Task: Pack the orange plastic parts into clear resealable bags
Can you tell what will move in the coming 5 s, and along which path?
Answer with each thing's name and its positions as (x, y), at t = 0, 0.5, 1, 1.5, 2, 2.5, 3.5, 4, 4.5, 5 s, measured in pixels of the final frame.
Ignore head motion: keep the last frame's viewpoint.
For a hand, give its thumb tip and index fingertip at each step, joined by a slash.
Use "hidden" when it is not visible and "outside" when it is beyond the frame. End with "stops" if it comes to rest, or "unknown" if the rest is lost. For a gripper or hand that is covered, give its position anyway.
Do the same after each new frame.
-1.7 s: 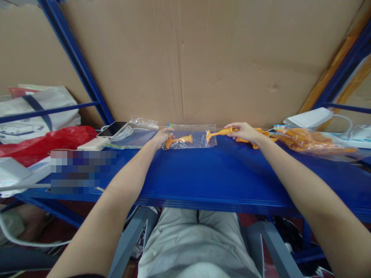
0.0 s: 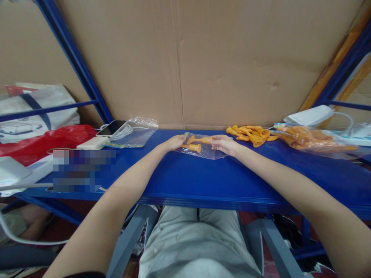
clear resealable plastic bag: (202, 147) (206, 147) (206, 147) (205, 146) (204, 145) (205, 145) (204, 144) (191, 137) stops
orange plastic part: (201, 140) (200, 141) (200, 140) (200, 140) (199, 139) (201, 139) (199, 139) (183, 134) stops
orange plastic part: hidden hidden hidden hidden hidden hidden hidden hidden (241, 139) (227, 136)
right hand: (206, 142)/(208, 140) (207, 141)/(207, 140) (207, 143)/(207, 139) (206, 145)/(204, 140) (204, 150)/(204, 149) (206, 149)/(205, 147) (209, 144)/(206, 144) (241, 130)/(241, 130) (239, 135)/(244, 130) (222, 133)/(220, 126)

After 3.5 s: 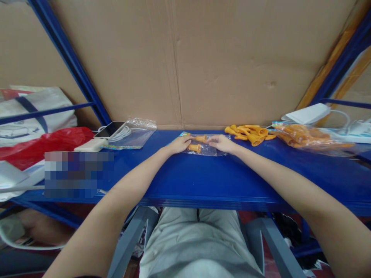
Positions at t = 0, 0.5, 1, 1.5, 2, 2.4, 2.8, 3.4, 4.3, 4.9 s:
clear resealable plastic bag: (203, 144) (190, 137) (188, 137) (188, 137) (188, 137) (188, 137) (188, 137) (189, 140) (192, 146) (195, 147)
orange plastic part: (198, 139) (182, 135) (182, 135) (182, 135) (182, 135) (182, 135) (182, 135) (183, 136) (186, 141) (190, 143)
orange plastic part: hidden hidden (240, 138) (226, 135) (221, 143) (222, 144) (215, 141) (214, 134) (207, 140) (204, 141)
left hand: (191, 141)/(196, 139) (176, 137)/(180, 136) (174, 136)/(178, 135) (173, 136)/(177, 135) (173, 136)/(177, 135) (173, 137)/(178, 135) (173, 136)/(177, 135) (175, 139)/(180, 137) (181, 137)/(183, 142) (185, 133)/(189, 134)
right hand: (208, 144)/(205, 144) (240, 129)/(240, 129) (238, 135)/(243, 129) (221, 133)/(219, 125) (220, 140)/(219, 134) (222, 140)/(213, 140) (221, 141)/(221, 142) (223, 134)/(222, 135) (213, 142)/(215, 140) (212, 144)/(211, 142)

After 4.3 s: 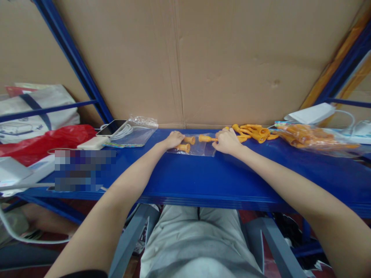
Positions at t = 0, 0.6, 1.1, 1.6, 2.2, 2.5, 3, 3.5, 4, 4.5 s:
orange plastic part: (208, 139) (206, 140) (202, 140) (197, 138) stops
left hand: (183, 136)/(184, 141) (187, 132)/(190, 132) (181, 129)/(184, 133) (183, 130)/(185, 134) (190, 139)/(189, 143) (192, 138)/(192, 142) (194, 139)/(193, 142) (194, 139)/(195, 140) (193, 139)/(194, 140) (191, 139)/(192, 139)
right hand: (215, 141)/(217, 140) (213, 143)/(213, 141) (210, 142)/(211, 143) (208, 146)/(202, 143) (204, 148)/(198, 148) (203, 150)/(197, 148) (206, 149)/(198, 149) (209, 147)/(200, 143) (223, 135)/(218, 137) (231, 139)/(235, 138)

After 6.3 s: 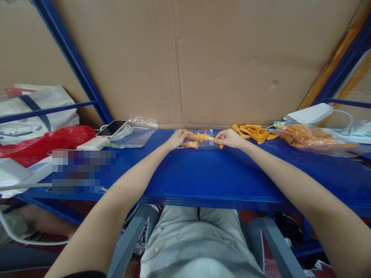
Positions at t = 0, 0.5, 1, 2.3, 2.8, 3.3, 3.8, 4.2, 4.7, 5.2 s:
orange plastic part: (209, 138) (201, 140) (200, 140) hidden hidden hidden hidden hidden hidden hidden
orange plastic part: (239, 131) (239, 131) (239, 131) (235, 130) (227, 134) (210, 139) (204, 139) (202, 139) hidden hidden
left hand: (186, 132)/(187, 134) (186, 130)/(189, 133) (187, 132)/(188, 133) (178, 133)/(180, 133) (178, 133)/(178, 130) (180, 132)/(180, 131) (190, 131)/(191, 134) (192, 137)/(192, 135) (187, 131)/(191, 133) (192, 135)/(192, 133)
right hand: (214, 141)/(215, 142) (211, 140)/(208, 139) (211, 142)/(206, 142) (238, 137)/(239, 136) (233, 138)/(234, 137) (220, 141)/(218, 141) (213, 142)/(212, 142) (213, 141)/(209, 138) (213, 139)/(217, 140) (213, 144)/(215, 146)

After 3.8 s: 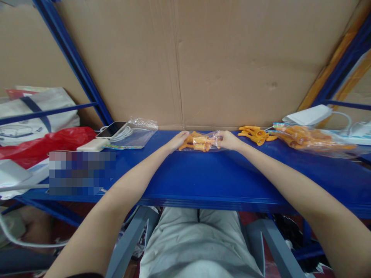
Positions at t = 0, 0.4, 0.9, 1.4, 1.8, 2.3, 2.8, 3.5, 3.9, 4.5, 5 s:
clear resealable plastic bag: (199, 142) (201, 142) (201, 142) (201, 143) (203, 143) (199, 147) (200, 151) (195, 157) (194, 158) (199, 155) (199, 155)
left hand: (190, 132)/(191, 135) (192, 138)/(192, 136) (187, 132)/(191, 134) (191, 136)/(191, 134) (191, 135)/(193, 136) (186, 127)/(187, 135) (185, 133)/(185, 135) (187, 137)/(185, 135) (188, 142)/(186, 142) (189, 137)/(187, 136) (183, 141)/(186, 144)
right hand: (213, 144)/(211, 143) (213, 142)/(209, 140) (212, 141)/(217, 141) (212, 145)/(215, 147) (214, 140)/(216, 144) (222, 132)/(221, 133) (215, 137)/(217, 142) (211, 141)/(213, 139) (213, 141)/(214, 140) (212, 140)/(212, 138) (217, 142)/(216, 143)

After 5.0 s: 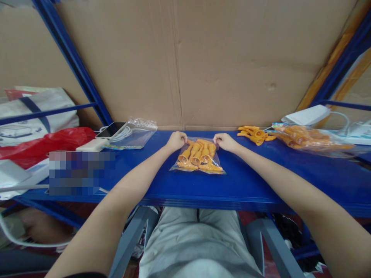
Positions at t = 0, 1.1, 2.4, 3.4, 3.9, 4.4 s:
clear resealable plastic bag: (198, 155) (196, 157) (220, 135) (310, 128) stops
left hand: (182, 142)/(185, 144) (184, 139)/(189, 142) (173, 136)/(178, 138) (179, 139)/(184, 140) (181, 140)/(185, 141) (162, 136)/(157, 129)
right hand: (217, 142)/(215, 143) (206, 145)/(209, 147) (227, 129)/(229, 127) (330, 120)/(353, 111) (286, 123)/(306, 118) (241, 134)/(240, 128)

